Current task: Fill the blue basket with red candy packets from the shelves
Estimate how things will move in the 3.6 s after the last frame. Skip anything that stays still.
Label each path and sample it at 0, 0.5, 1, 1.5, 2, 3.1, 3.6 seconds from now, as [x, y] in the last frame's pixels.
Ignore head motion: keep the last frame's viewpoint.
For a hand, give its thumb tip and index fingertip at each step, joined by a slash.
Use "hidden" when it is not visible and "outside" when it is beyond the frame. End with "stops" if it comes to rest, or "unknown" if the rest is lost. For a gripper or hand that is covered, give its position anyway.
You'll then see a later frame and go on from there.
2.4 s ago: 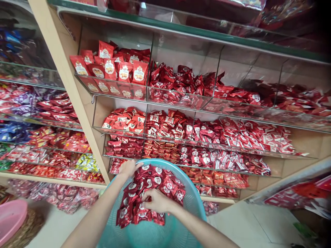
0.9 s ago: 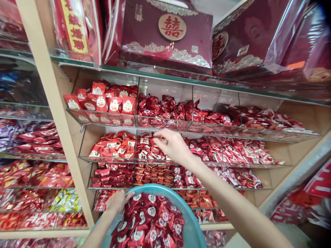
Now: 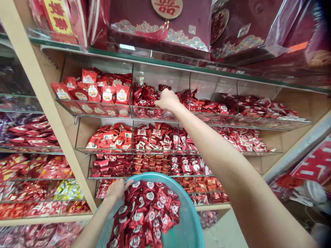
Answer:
blue plastic basket: [151, 224] [150, 238] [150, 236] [151, 234] [150, 207] hidden [147, 199]
dark red candy packet: [163, 96] [148, 177] [146, 218] [149, 219] hidden hidden hidden
red candy packet with white label: hidden hidden hidden hidden hidden [155, 95] [157, 109]
right hand: [155, 103]/[159, 99] [147, 177]/[145, 179] [146, 225]/[141, 223] [152, 224]/[144, 225] [154, 108]/[150, 105] [155, 98]/[149, 89] [160, 111]/[160, 105]

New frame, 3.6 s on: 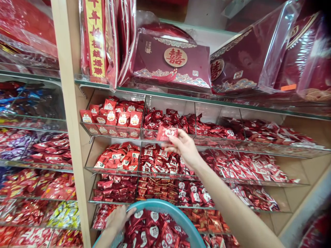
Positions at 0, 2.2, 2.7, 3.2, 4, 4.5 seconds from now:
blue plastic basket: [151, 234] hidden outside outside outside [151, 239]
red candy packet with white label: [168, 134] outside outside outside hidden hidden
right hand: [170, 136]/[169, 130] outside outside outside [134, 241]/[131, 240] [165, 125]/[164, 122]

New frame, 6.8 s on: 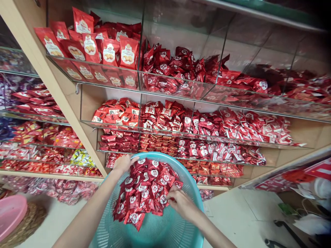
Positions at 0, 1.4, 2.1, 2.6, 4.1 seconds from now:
blue plastic basket: [149, 208] [154, 169] [152, 172] [153, 198] [148, 211]
red candy packet with white label: hidden [178, 63] [185, 45] [168, 154] [160, 225]
right hand: [170, 201]/[166, 203] [177, 68]/[174, 63] [196, 36]/[191, 42] [172, 149]/[171, 152] [169, 239]/[164, 226]

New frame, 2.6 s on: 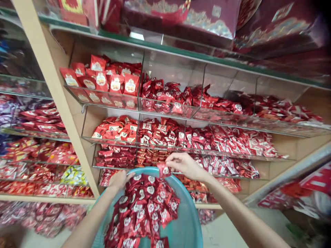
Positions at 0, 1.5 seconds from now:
blue plastic basket: [150, 220] [144, 236]
red candy packet with white label: [164, 169] outside
right hand: [168, 164]/[167, 167] outside

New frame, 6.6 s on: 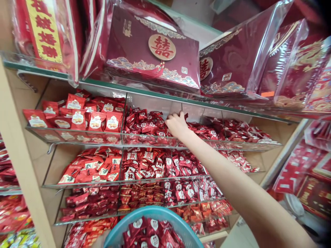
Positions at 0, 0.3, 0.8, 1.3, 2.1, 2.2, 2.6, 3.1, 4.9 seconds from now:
handful of red candy packets: [173, 121] [168, 129] [170, 129] [168, 247] outside outside hidden hidden hidden
right hand: [168, 125]/[168, 125] [155, 131]/[164, 128] [161, 128]/[168, 127] outside/[164, 240] outside outside outside outside [145, 133]/[150, 126]

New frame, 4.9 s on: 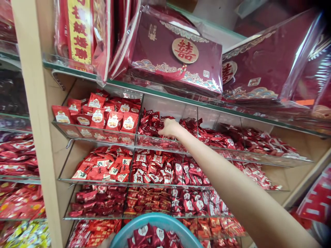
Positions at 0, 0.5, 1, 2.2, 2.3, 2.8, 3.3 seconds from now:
handful of red candy packets: [164, 127] [165, 128] [168, 125] outside outside outside hidden
right hand: [158, 134]/[163, 128] [160, 137]/[163, 128] [161, 130]/[165, 125] outside outside outside outside

